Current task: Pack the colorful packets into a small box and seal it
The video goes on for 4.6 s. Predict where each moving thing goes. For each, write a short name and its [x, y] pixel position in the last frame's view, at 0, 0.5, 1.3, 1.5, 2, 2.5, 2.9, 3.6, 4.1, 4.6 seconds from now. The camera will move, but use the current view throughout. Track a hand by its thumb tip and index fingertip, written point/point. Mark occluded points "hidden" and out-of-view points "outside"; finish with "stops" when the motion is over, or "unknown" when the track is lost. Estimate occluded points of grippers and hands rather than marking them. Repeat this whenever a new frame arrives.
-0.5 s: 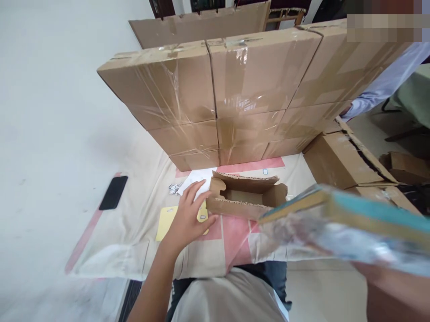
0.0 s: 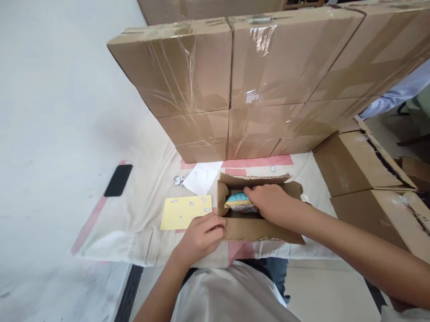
small cardboard box: [258, 208] [259, 214] [253, 233] [251, 219] [251, 215] [249, 210] [252, 212] [253, 218] stops
colorful snack packet: [241, 202] [237, 206] [252, 214] stops
left hand: [220, 227]/[224, 236] [230, 211]/[230, 203] [223, 214]/[230, 205] [221, 209]/[229, 196] [219, 214]/[227, 203] [241, 236]/[249, 216] [241, 231]/[252, 215] [307, 226]/[316, 209] [312, 226]/[307, 203] [312, 225]/[307, 203]
right hand: [261, 204]/[247, 195] [246, 205]/[240, 200] [316, 233]/[297, 221] [283, 224]/[269, 217] [296, 235]/[295, 199] [281, 213]/[283, 194] [319, 217]/[311, 219] [316, 216]/[320, 229] [321, 232]/[326, 245] [316, 228]/[318, 240]

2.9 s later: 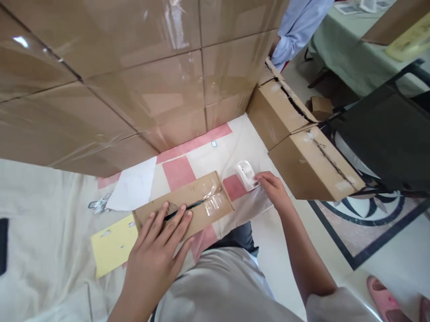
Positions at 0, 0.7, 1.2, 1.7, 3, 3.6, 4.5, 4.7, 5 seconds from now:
piece of clear tape: hidden hidden [265, 188] [261, 191] [228, 268] [143, 245] [151, 228] [150, 232] [145, 229]
left hand: [186, 233]/[190, 211] [255, 186]/[257, 169] [258, 184]/[249, 166] [257, 183]/[249, 166] [217, 269]/[226, 271] [141, 257]/[135, 263] [150, 216]/[147, 204] [159, 242]/[139, 202] [126, 240]/[118, 230]
right hand: [259, 176]/[255, 180] [256, 176]/[261, 186] [262, 189]/[268, 198] [258, 188]/[263, 196] [224, 262]/[230, 259] [183, 225]/[174, 204] [183, 224]/[178, 204] stops

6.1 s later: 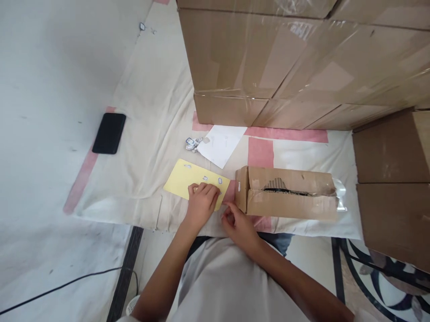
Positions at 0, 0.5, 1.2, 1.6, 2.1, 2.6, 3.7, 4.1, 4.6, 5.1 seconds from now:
small cardboard box: [288, 192] [288, 192] [288, 192] [288, 192] [288, 192] [288, 192] [272, 193] stops
small white sticker: hidden [221, 215] [254, 236] [255, 243] [256, 243] [327, 233] [313, 208] [316, 208] [316, 207] [312, 205]
left hand: [216, 191]/[219, 195] [217, 215]/[217, 216] [245, 234]/[250, 235] [244, 243]/[257, 242] [244, 240]/[248, 247] [268, 219]/[282, 207] [246, 201]/[290, 194] stops
right hand: [225, 216]/[221, 203] [223, 218]/[219, 219] [259, 239]/[253, 242] [258, 244]/[254, 247] [261, 244]/[256, 248] [325, 235]/[327, 238] [319, 207]/[309, 208] [323, 208]/[311, 210] [319, 206]/[313, 210] [314, 203]/[314, 203]

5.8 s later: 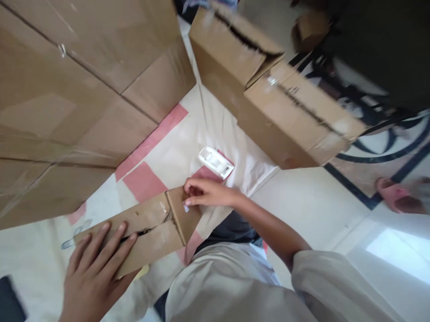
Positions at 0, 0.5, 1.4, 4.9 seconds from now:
small cardboard box: [138, 234] [130, 246] outside [278, 104]
left hand: [137, 255]/[134, 236] [133, 257]/[129, 245] [201, 237]/[202, 227] [194, 89]/[176, 91]
right hand: [183, 207]/[190, 197] [193, 265]/[175, 187] [406, 272]/outside [272, 145]/[319, 112]

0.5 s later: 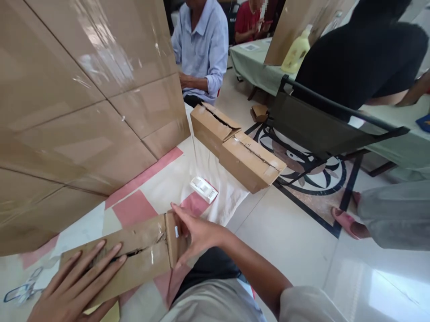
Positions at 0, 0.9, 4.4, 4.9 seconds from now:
small cardboard box: [124, 259] [336, 230] [241, 150] [234, 147]
left hand: [114, 286]/[122, 259] [186, 262]/[189, 247] [192, 140]/[178, 139] [0, 251]/[10, 256]
right hand: [181, 281]/[171, 205] [337, 260]/[367, 239] [241, 175]/[265, 156] [234, 178]/[256, 160]

